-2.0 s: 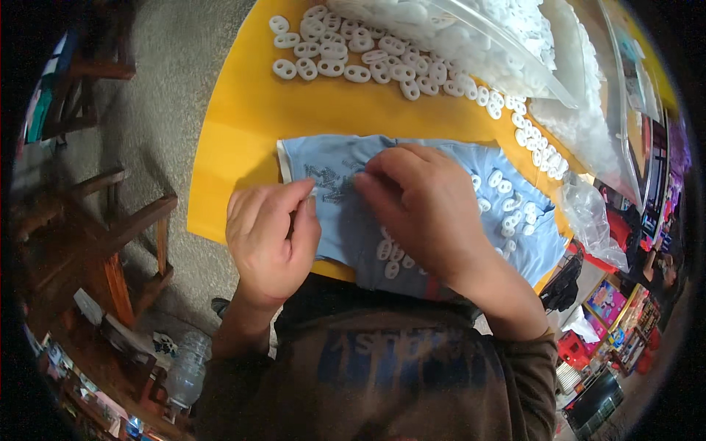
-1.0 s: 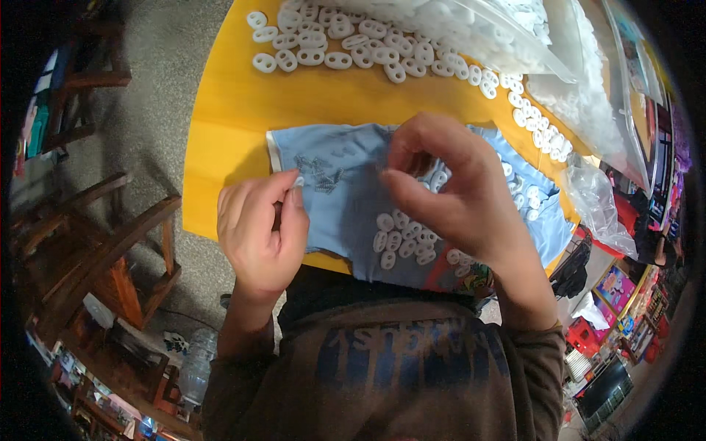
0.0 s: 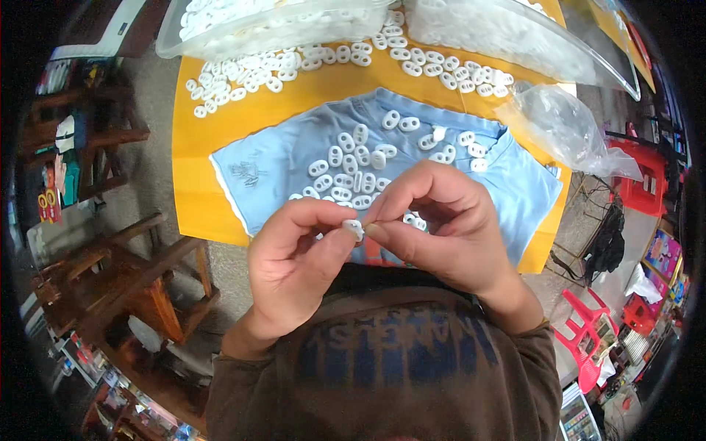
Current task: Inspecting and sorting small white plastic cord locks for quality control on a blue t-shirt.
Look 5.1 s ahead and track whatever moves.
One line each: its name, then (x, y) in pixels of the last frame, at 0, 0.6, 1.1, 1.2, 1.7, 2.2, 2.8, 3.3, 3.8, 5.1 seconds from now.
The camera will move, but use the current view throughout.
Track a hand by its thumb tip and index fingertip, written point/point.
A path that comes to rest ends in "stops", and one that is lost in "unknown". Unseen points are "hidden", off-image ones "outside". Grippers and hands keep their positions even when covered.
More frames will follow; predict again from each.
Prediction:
white cord lock plunger: (353, 228) (360, 227) (366, 225) (364, 225) (376, 227) (390, 240) (370, 259) (334, 251) (414, 242) (447, 238)
small metal spring: (367, 225) (371, 229) (376, 228) (375, 228) (391, 228) (399, 244) (365, 249) (344, 253) (426, 245) hidden
white oval cord lock housing: hidden hidden hidden hidden hidden hidden (495, 223) (496, 227) (498, 232) (507, 238)
left hand: (346, 239)/(344, 214) (350, 237)/(349, 217) (355, 234)/(356, 213) (352, 233)/(358, 212) (365, 239)/(371, 212) (374, 255)/(385, 231) (355, 268)/(366, 252) (332, 251)/(331, 242) (409, 248)/(412, 233) (450, 245)/(441, 229)
right hand: (379, 235)/(391, 219) (395, 233)/(394, 234) (398, 235)/(400, 232) (400, 236)/(402, 233) (408, 237)/(413, 231) (414, 252)/(418, 249) (395, 265)/(393, 261) (471, 246)/(477, 232) (484, 243)/(493, 226) (494, 226)/(471, 217)

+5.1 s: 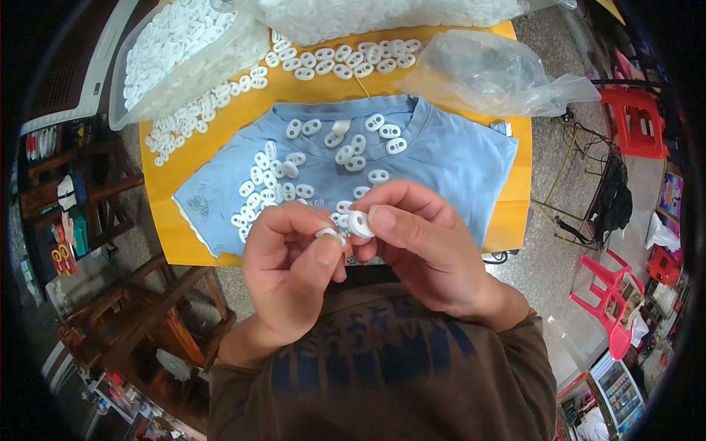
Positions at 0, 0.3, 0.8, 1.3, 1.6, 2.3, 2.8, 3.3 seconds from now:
white cord lock plunger: (328, 234) (337, 236) (337, 237) (345, 234) (348, 234) (362, 233) (362, 239) (362, 246)
left hand: (332, 240)/(319, 226) (340, 247)/(327, 229) (336, 247)/(327, 229) (350, 243)/(340, 226) (355, 245)/(346, 229) (359, 245)/(358, 228) (356, 257)/(354, 212) (357, 261)/(346, 224)
right hand: (380, 211)/(359, 206) (383, 211)/(363, 200) (383, 236)/(362, 212) (388, 241)/(367, 217) (387, 239)/(364, 214) (388, 242)/(369, 215) (385, 247)/(366, 207) (378, 254)/(358, 202)

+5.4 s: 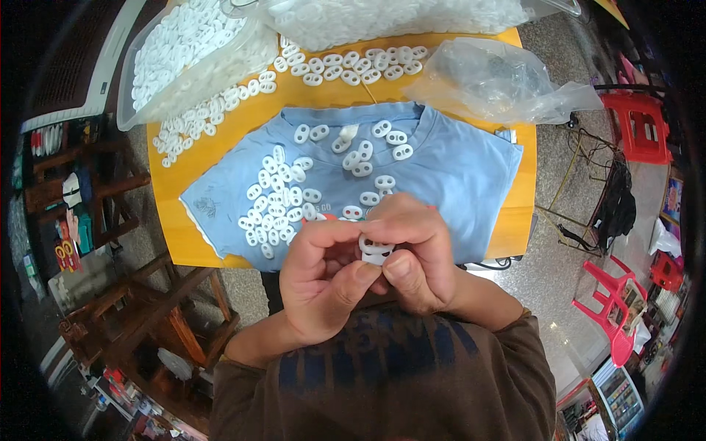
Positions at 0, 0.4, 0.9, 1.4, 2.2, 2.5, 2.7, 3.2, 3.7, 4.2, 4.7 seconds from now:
white cord lock plunger: (373, 258) (369, 253) (365, 244) (356, 236) (159, 167) (141, 218) (171, 272) hidden hidden hidden hidden
white oval cord lock housing: (376, 247) (371, 243) (367, 235) (357, 232) (160, 162) (141, 214) (170, 269) hidden hidden hidden hidden
bunch of white cord locks: (276, 198) (276, 198) (276, 198) (276, 198) (276, 198) (276, 198) (276, 198) (276, 198) (252, 185) (276, 176) (279, 189)
left hand: (369, 271)/(357, 224) (363, 268)/(355, 226) (357, 254)/(349, 217) (355, 251)/(352, 225) (151, 177)/(149, 151) (137, 226)/(135, 210) (168, 275)/(165, 267) (159, 273)/(152, 269) (288, 220)/(286, 199) (327, 228)/(324, 212) (363, 237)/(374, 217)
right hand: (385, 272)/(373, 230) (377, 261)/(368, 228) (373, 258)/(362, 215) (373, 252)/(359, 221) (421, 220)/(415, 206) (442, 213)/(440, 196) (439, 211)/(438, 189) (432, 201)/(429, 186) (432, 206)/(429, 193) (429, 211)/(428, 198) (421, 217)/(423, 199)

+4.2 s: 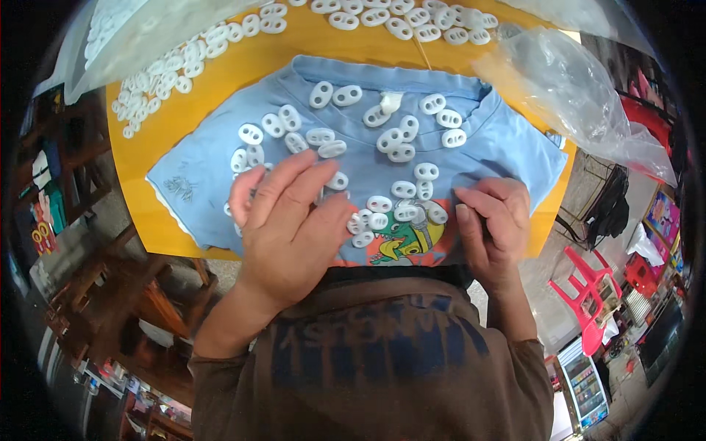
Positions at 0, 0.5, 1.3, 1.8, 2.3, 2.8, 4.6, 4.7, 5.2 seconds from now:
bunch of white cord locks: (287, 165) (273, 182) (275, 176) (322, 181) (298, 176) (274, 182) (265, 161) stops
left hand: (339, 218)/(340, 201) (383, 231)/(401, 210) (396, 226)/(418, 196) (313, 178)/(322, 146) (275, 196)/(267, 164) (215, 196)/(202, 165) (393, 201)/(418, 167) (406, 203)/(431, 169) (412, 201)/(439, 167)
right hand: (460, 205)/(465, 193) (451, 211)/(461, 194) (453, 210)/(461, 198) (454, 209)/(462, 195) (458, 202)/(465, 191) (469, 190)/(495, 143) (455, 217)/(481, 154) (454, 217)/(479, 156) (456, 219)/(476, 161)

